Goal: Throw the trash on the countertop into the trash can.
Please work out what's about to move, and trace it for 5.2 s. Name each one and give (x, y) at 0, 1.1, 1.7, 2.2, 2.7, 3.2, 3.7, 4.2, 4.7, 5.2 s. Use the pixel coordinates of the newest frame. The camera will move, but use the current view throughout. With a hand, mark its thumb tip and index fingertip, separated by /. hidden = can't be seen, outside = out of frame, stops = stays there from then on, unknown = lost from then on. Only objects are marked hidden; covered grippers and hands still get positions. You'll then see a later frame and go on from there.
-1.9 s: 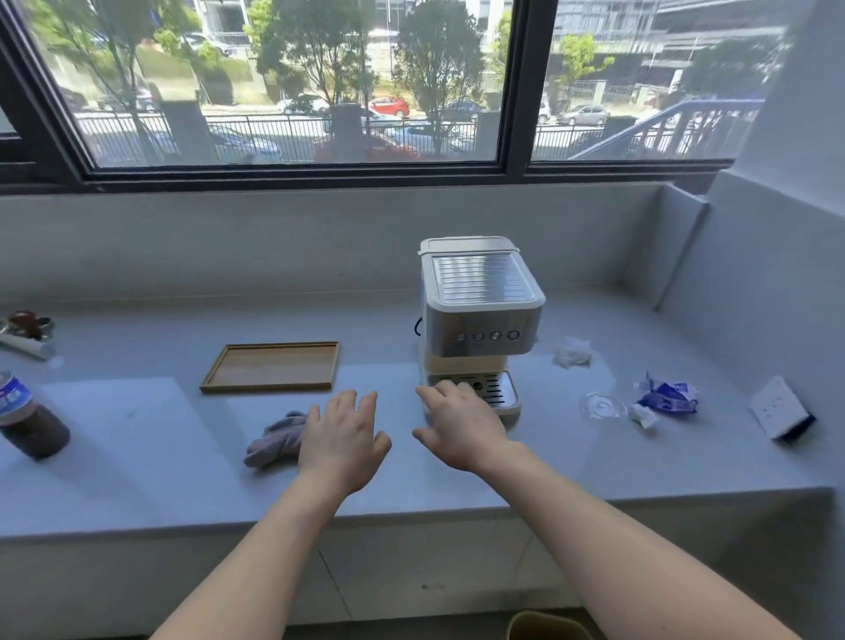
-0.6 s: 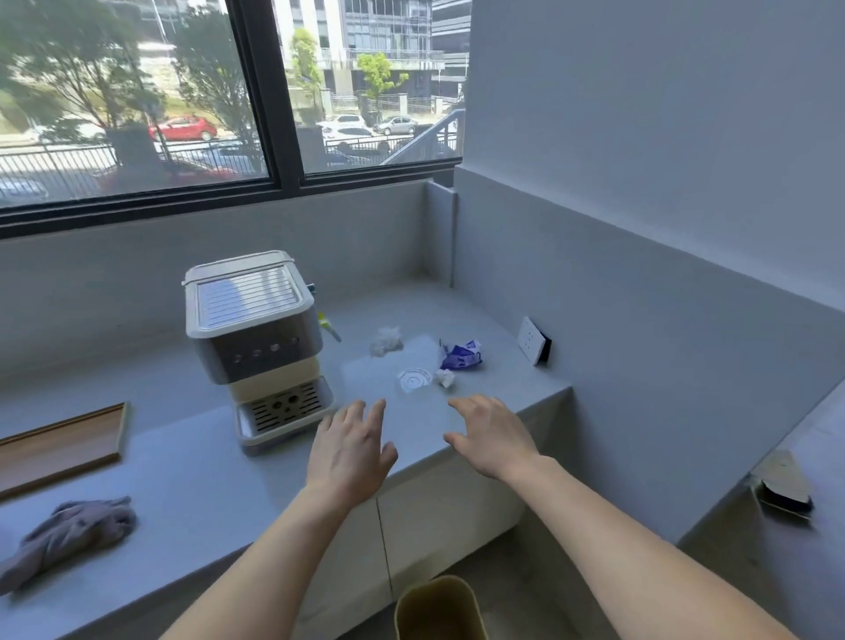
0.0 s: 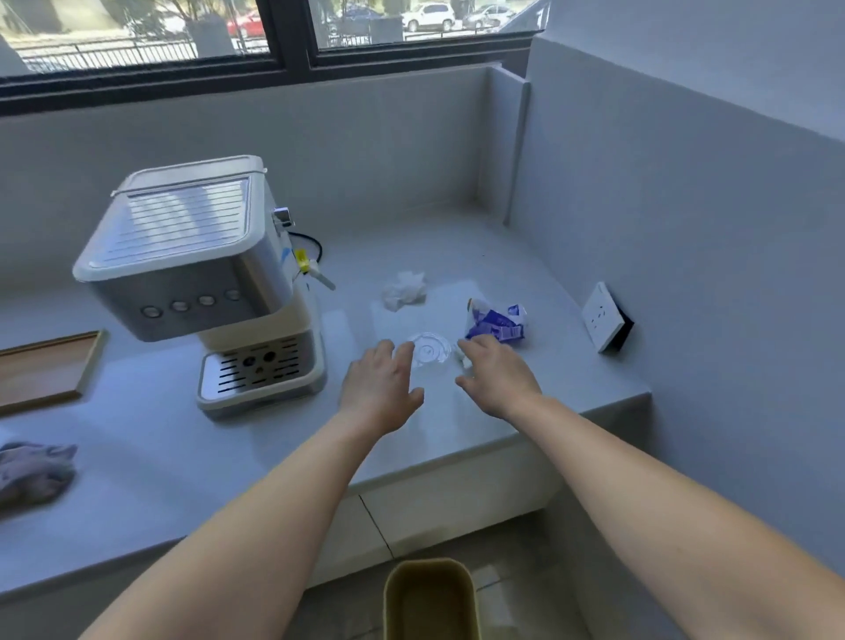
clear plastic cup lid: (429, 350) (409, 396) (384, 560) outside outside (424, 611) hidden hidden hidden hidden
small white paper wad: (463, 356) (457, 398) (449, 538) (453, 615) (446, 618) (445, 619) (445, 619) (445, 619) (445, 619) hidden
left hand: (419, 384)/(407, 347) (421, 420)/(405, 379) (406, 595)/(384, 536) outside/(404, 616) outside/(412, 617) outside/(411, 600) outside/(402, 585) (405, 580)/(379, 512) (374, 465)/(362, 407) (405, 340)/(389, 304)
right hand: (459, 374)/(464, 343) (470, 409)/(464, 411) (459, 557)/(452, 550) (448, 619)/(442, 607) (453, 613)/(448, 603) (449, 604)/(444, 589) (448, 605)/(443, 581) (458, 535)/(453, 502) (449, 452)/(445, 424) (485, 324)/(480, 316)

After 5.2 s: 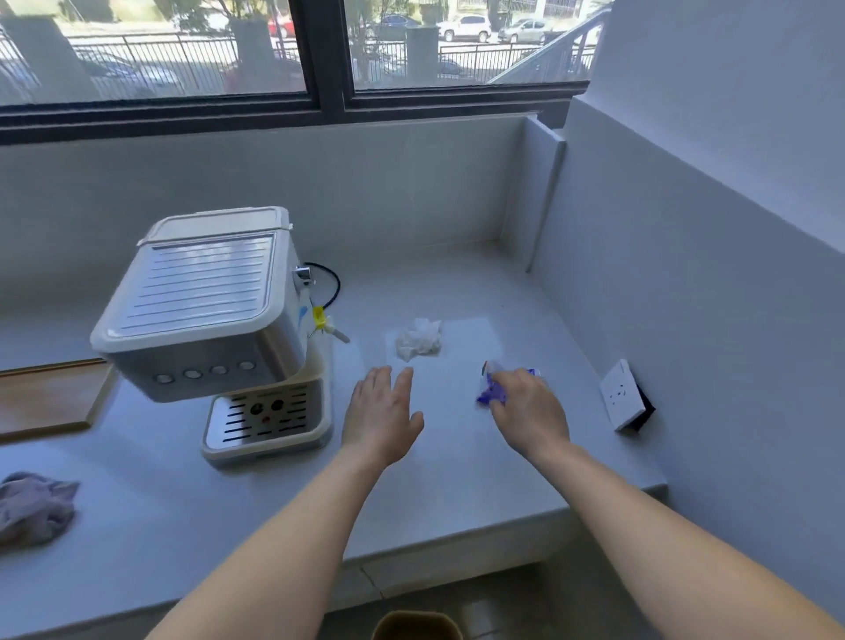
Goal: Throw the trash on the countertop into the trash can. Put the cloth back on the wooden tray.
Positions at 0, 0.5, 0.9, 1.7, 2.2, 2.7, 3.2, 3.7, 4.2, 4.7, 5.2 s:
crumpled white tissue: (419, 339) (419, 339) (440, 355) (384, 431) (366, 576) outside outside outside outside stops
purple and white wrapper: (494, 387) (492, 387) (493, 397) (459, 456) (429, 599) outside outside outside outside stops
left hand: (416, 407)/(403, 366) (435, 340)/(425, 319) (422, 359)/(427, 359) (369, 463)/(379, 463) outside outside outside outside outside outside outside
right hand: (500, 397)/(496, 386) (494, 387)/(491, 368) (512, 389)/(502, 385) (485, 453)/(479, 453) (452, 606)/(447, 608) outside outside outside outside outside outside

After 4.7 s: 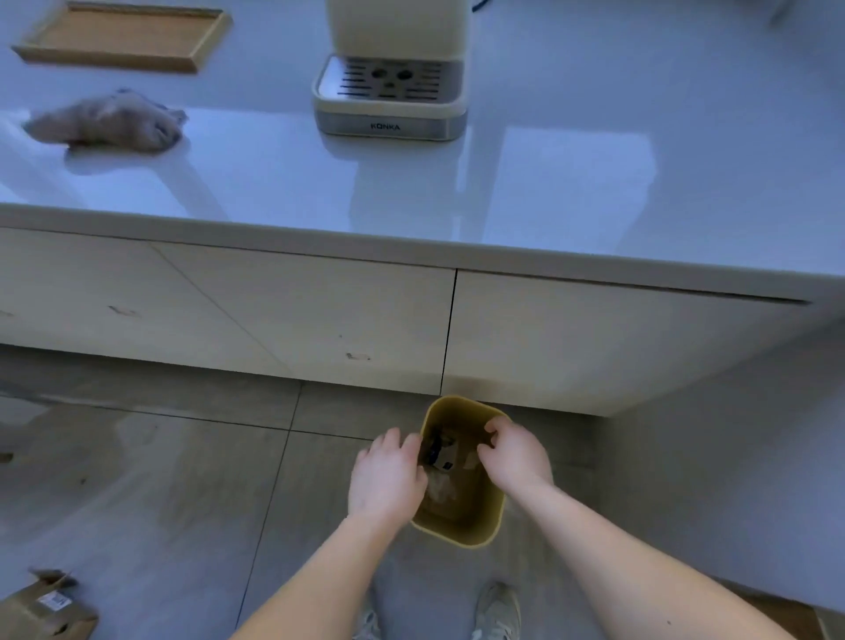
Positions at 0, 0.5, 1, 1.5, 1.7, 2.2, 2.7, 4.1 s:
gray cloth: (111, 121) (111, 121) (111, 121) (111, 121) (111, 121) (111, 121) (125, 115) (133, 29)
left hand: (421, 459)/(420, 432) (383, 402)/(382, 358) (163, 219)/(123, 131) outside outside (32, 81)/(19, 19) (76, 109)/(119, 83) (91, 9)/(113, 8)
right hand: (481, 440)/(485, 421) (464, 382)/(471, 354) (336, 187)/(337, 143) outside outside (84, 56)/(105, 47) (104, 107)/(123, 94) (125, 8)/(140, 11)

